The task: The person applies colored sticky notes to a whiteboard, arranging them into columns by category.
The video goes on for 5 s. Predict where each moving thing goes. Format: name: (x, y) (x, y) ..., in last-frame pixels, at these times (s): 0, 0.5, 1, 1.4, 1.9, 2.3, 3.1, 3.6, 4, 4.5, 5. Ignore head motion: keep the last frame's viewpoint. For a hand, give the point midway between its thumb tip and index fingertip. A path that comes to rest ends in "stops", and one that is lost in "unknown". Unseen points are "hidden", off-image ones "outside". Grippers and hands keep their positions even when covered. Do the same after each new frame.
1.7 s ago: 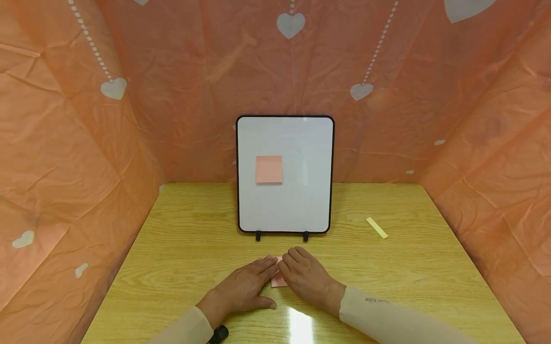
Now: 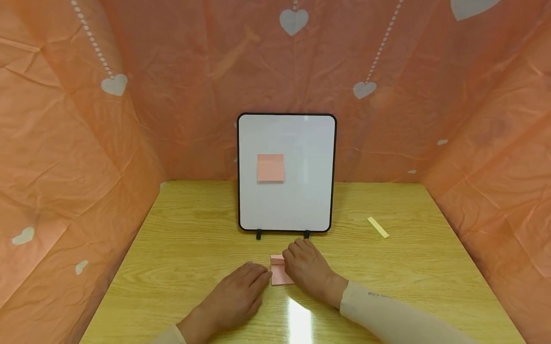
pink sticky note: (282, 260) (281, 260) (280, 259) (280, 259) (281, 258) (281, 257) (283, 252) (284, 225) (281, 205) (274, 200) (270, 199)
left hand: (264, 285) (275, 298) (276, 297) (276, 297) (277, 302) unknown
right hand: (286, 261) (287, 259) (283, 262) (283, 263) (285, 256) (285, 254) (288, 248) (288, 230) (285, 211) (276, 206) (271, 205)

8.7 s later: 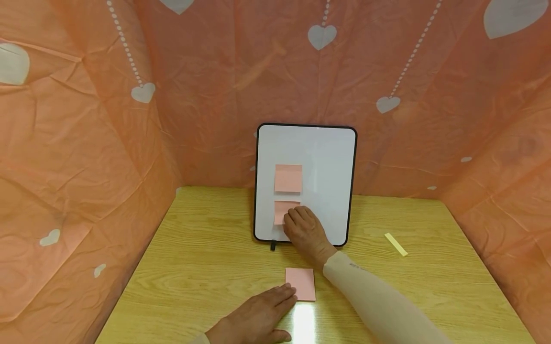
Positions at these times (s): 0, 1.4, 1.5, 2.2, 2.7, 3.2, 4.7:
left hand: (290, 316) (269, 250) (268, 243) (271, 221) (270, 220) (276, 219) (265, 216)

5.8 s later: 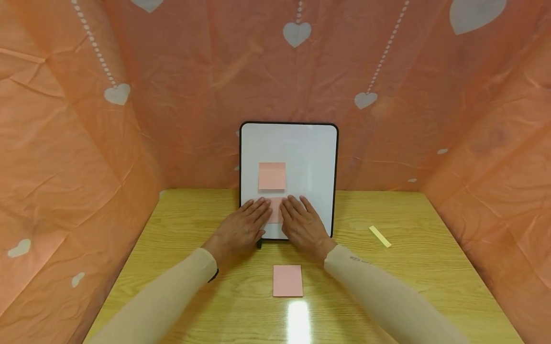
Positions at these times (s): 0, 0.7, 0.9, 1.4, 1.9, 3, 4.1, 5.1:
pink sticky note pad: (288, 281) (288, 281) (288, 281) (288, 281) (288, 281) (288, 281) (289, 280) (263, 278)
left hand: (264, 222) (258, 219) (261, 217) (259, 217) (259, 219) (265, 229) (300, 294) (270, 292)
right hand: (278, 214) (281, 214) (279, 213) (280, 213) (279, 213) (290, 217) (352, 226) (376, 243)

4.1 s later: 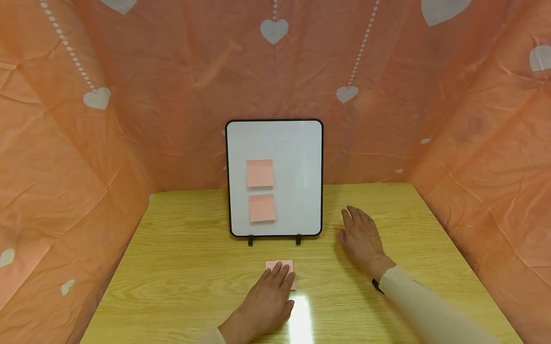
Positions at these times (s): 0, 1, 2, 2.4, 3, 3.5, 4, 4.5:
pink sticky note pad: (280, 275) (254, 275) (238, 275) stops
narrow yellow sticky note pad: hidden (369, 227) (324, 258) (304, 269) stops
left hand: (290, 288) (261, 288) (244, 285) (247, 284) (247, 286) (248, 283) (271, 280) (290, 275)
right hand: (340, 220) (365, 235) (322, 267) (303, 279) (300, 280) (304, 278) stops

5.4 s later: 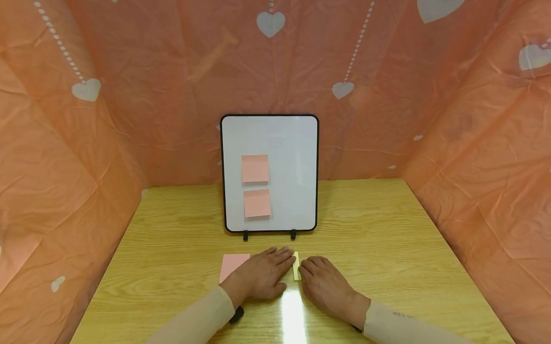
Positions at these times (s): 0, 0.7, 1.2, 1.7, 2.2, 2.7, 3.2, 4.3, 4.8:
right hand: (297, 278) (294, 279) (295, 280) (296, 280) (295, 279) (296, 274) (295, 268) stops

